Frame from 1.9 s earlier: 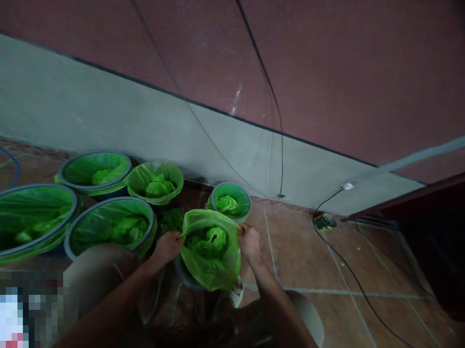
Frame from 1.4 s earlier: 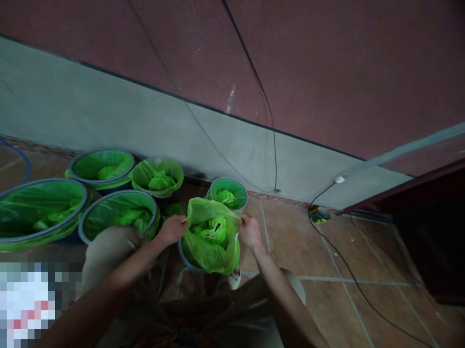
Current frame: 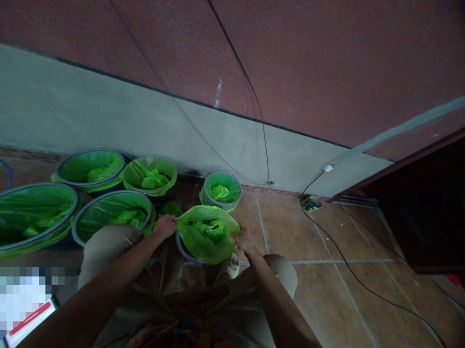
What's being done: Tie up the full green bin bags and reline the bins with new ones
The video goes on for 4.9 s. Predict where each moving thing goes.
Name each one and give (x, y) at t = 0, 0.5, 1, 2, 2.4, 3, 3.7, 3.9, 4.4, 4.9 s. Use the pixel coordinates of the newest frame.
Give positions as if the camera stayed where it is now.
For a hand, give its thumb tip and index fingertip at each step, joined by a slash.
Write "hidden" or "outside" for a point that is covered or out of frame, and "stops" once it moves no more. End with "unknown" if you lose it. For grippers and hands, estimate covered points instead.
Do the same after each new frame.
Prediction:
left hand: (177, 221)/(177, 227) (175, 213)/(175, 219) (211, 199)/(213, 203) (218, 201)/(221, 201) (218, 208)/(223, 203) (220, 210)/(225, 201) (220, 202)/(223, 205) (219, 204)/(223, 205) (218, 209)/(224, 206) (219, 207)/(220, 205)
right hand: (232, 234)/(231, 234) (244, 231)/(244, 235) (229, 190)/(227, 195) (215, 194)/(218, 191) (214, 200)/(216, 196) (218, 197)/(222, 194) (216, 201)/(218, 196) stops

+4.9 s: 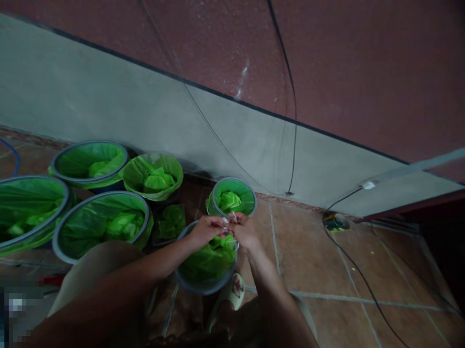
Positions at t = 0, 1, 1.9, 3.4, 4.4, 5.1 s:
left hand: (228, 231)/(230, 226) (228, 234)/(224, 242) (220, 232)/(221, 236) (215, 225)/(210, 234) (221, 222)/(220, 229) (225, 229)/(223, 237)
right hand: (226, 224)/(229, 217) (231, 210)/(228, 203) (226, 229)/(227, 237) (231, 217)/(231, 223) (222, 224)/(225, 232) (224, 233)/(217, 222)

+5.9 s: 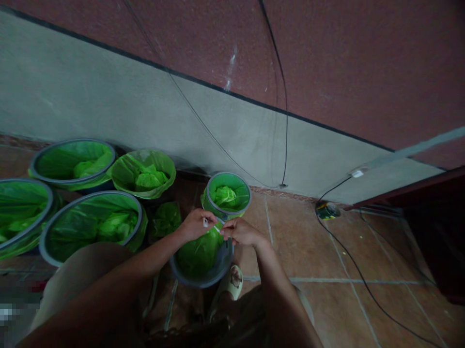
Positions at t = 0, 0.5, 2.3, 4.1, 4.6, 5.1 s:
filled green drawstring bin bag: (198, 252) (199, 253) (208, 252) (187, 189) stops
left hand: (216, 225)/(217, 226) (214, 217)/(221, 216) (217, 216)/(214, 199) (196, 189)/(204, 186) (189, 187)/(196, 185) (140, 174)/(140, 154)
right hand: (220, 232)/(222, 237) (215, 218)/(211, 218) (212, 219)/(211, 221) unknown

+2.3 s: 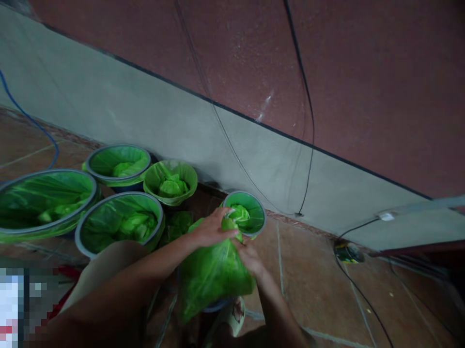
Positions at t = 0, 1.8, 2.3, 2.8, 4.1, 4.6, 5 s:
filled green drawstring bin bag: (214, 271) (204, 201) stops
empty green bin bag: hidden hidden hidden (155, 204) outside outside outside
left hand: (236, 234)/(235, 217) (223, 205)/(228, 203) (216, 202)/(221, 201) (179, 184)/(182, 167) (145, 328)/(152, 321) outside/(157, 344) (153, 334)/(154, 319)

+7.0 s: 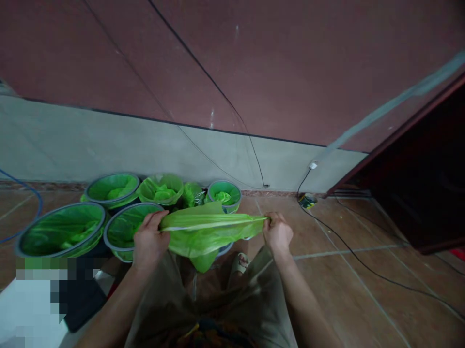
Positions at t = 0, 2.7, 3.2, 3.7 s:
empty green bin bag: (209, 233) (154, 288) (154, 283) (172, 249)
left hand: (162, 230)/(168, 212) (115, 279)/(114, 266) (116, 283)/(110, 274) (118, 245)/(108, 219)

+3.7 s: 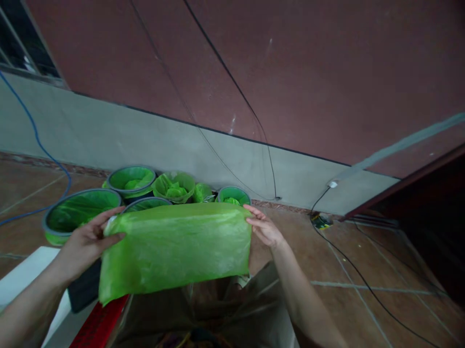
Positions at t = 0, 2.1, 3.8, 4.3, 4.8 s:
empty green bin bag: (178, 248) (215, 242) (220, 236) (221, 246) (219, 244)
left hand: (129, 235)/(125, 208) (220, 227)/(219, 231) (219, 227)/(206, 221) (216, 238)/(215, 231) (202, 231)/(202, 221)
right hand: (246, 221)/(243, 208) (217, 241)/(217, 239) unknown

